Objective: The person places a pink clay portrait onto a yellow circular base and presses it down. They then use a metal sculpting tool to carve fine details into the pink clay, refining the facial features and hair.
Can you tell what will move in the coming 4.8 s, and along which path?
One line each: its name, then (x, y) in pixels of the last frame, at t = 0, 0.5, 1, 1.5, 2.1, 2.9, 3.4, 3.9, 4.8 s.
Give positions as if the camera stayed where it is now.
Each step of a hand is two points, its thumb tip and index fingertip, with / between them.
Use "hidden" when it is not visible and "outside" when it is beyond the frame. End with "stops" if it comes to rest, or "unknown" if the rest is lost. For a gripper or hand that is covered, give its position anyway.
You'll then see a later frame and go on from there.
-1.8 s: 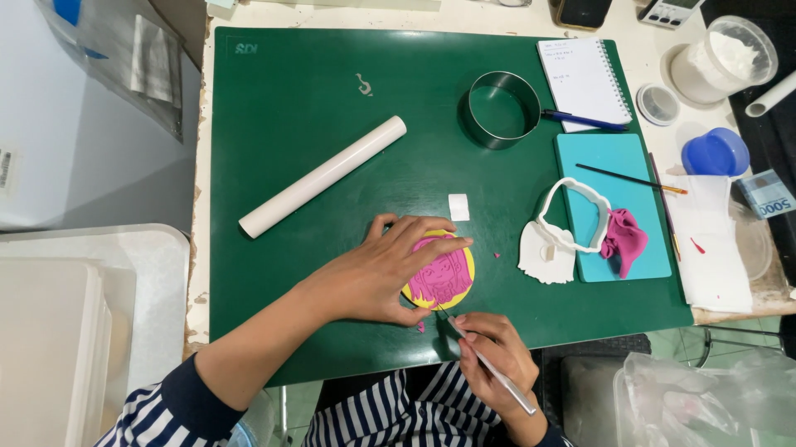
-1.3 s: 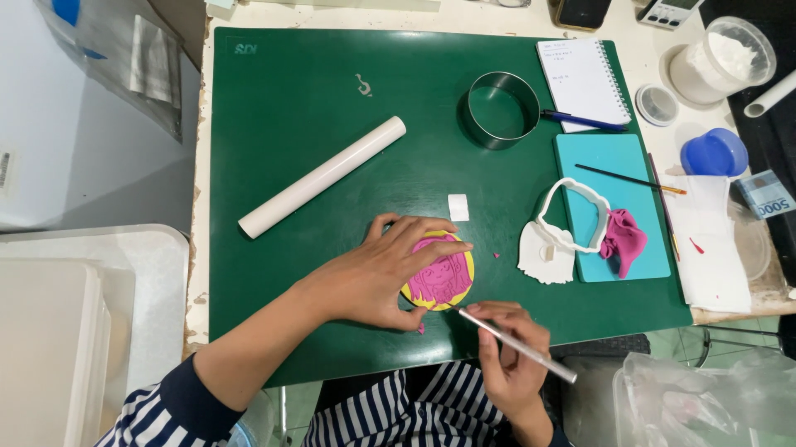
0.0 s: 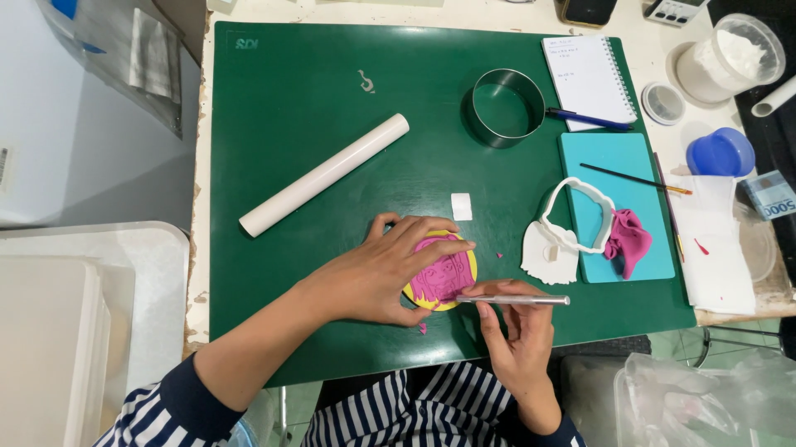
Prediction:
metal sculpting knife: (507, 299) (509, 342) (494, 343) (495, 346) (528, 347) (500, 326) (497, 328) (493, 332) (500, 316)
right hand: (485, 307)/(498, 289) (475, 326)/(494, 340) (465, 332)/(485, 333) (466, 333)/(484, 336) (493, 327)/(514, 324) (472, 316)/(493, 317) (465, 316)/(491, 321) (464, 321)/(493, 313) (475, 315)/(515, 279)

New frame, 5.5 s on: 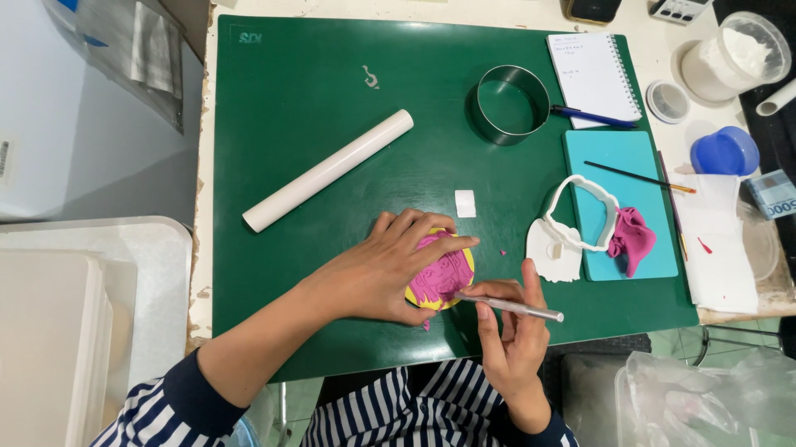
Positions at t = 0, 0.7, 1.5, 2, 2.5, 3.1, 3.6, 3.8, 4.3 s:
metal sculpting knife: (507, 305) (549, 285) (490, 261) (486, 261) (526, 255) (490, 244) (460, 257) stops
yellow round base with pink clay portrait: (438, 269) (442, 274) (447, 278) (448, 279) (449, 278) (456, 282) stops
left hand: (429, 317)/(473, 244) (427, 324)/(476, 249) (421, 315)/(464, 230) (421, 313)/(463, 229) (424, 316)/(464, 230) (419, 316)/(466, 228) (419, 315)/(467, 224) (418, 315)/(466, 223) (413, 312)/(465, 223)
right hand: (484, 306)/(527, 264) (526, 289)/(535, 262) (466, 280)/(460, 251) (461, 283)/(453, 259) (496, 266)/(492, 244) (469, 274)/(464, 249) (452, 282)/(440, 258) stops

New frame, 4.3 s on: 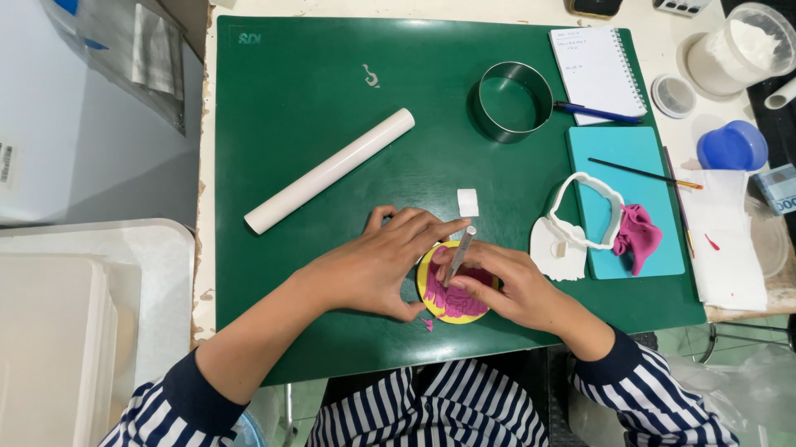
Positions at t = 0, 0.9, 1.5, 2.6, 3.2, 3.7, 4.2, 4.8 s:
metal sculpting knife: (458, 257) (463, 243) (469, 231) (483, 220) (489, 216) (495, 218) (499, 226) (543, 252)
left hand: (415, 313)/(465, 223) (416, 313)/(466, 224) (417, 312)/(454, 239) (415, 309)/(461, 232) (416, 310)/(465, 227) stops
right hand: (452, 282)/(439, 261) (450, 270)/(451, 251) (455, 262)/(458, 244) (461, 253)/(468, 237) (467, 248)/(475, 232) (471, 246)/(481, 233) (472, 249)/(480, 236) (506, 256)/(498, 251)

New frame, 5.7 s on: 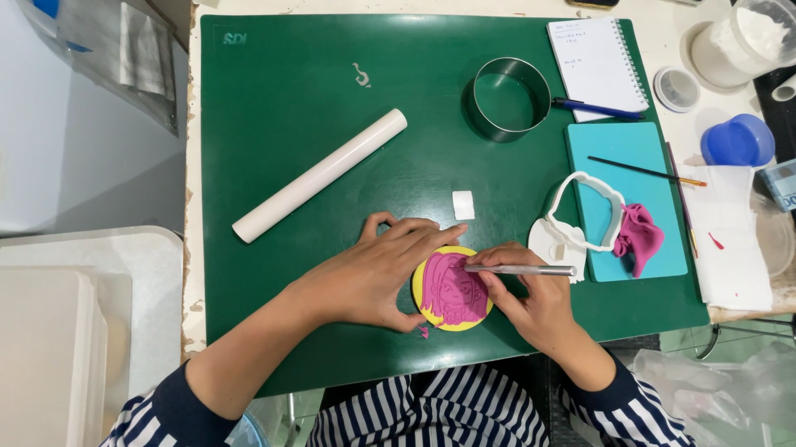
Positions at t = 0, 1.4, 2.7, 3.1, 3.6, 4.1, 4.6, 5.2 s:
metal sculpting knife: (519, 269) (525, 269) (534, 268) (530, 280) (522, 321) (518, 333) (518, 340) (521, 347)
right hand: (480, 270)/(483, 262) (484, 273)/(489, 263) (493, 268)/(498, 261) (489, 275)/(492, 269) (496, 310)/(491, 294) (495, 319)/(491, 303) (491, 324)/(490, 311) (492, 332)/(491, 317)

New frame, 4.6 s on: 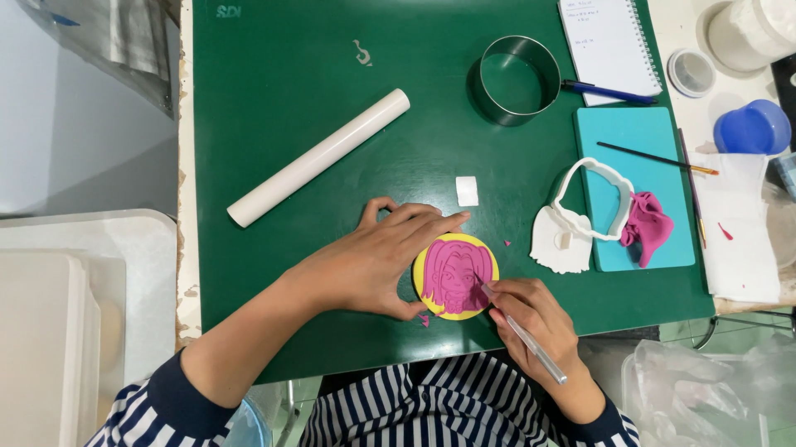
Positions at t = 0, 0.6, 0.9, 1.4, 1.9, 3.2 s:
metal sculpting knife: (521, 330) (524, 337) (527, 338) (530, 340) (531, 344) (569, 336)
right hand: (494, 313)/(493, 300) (495, 321)/(494, 306) (496, 322)/(496, 307) (499, 324)/(498, 310) (498, 328)/(496, 311) (539, 324)/(533, 307)

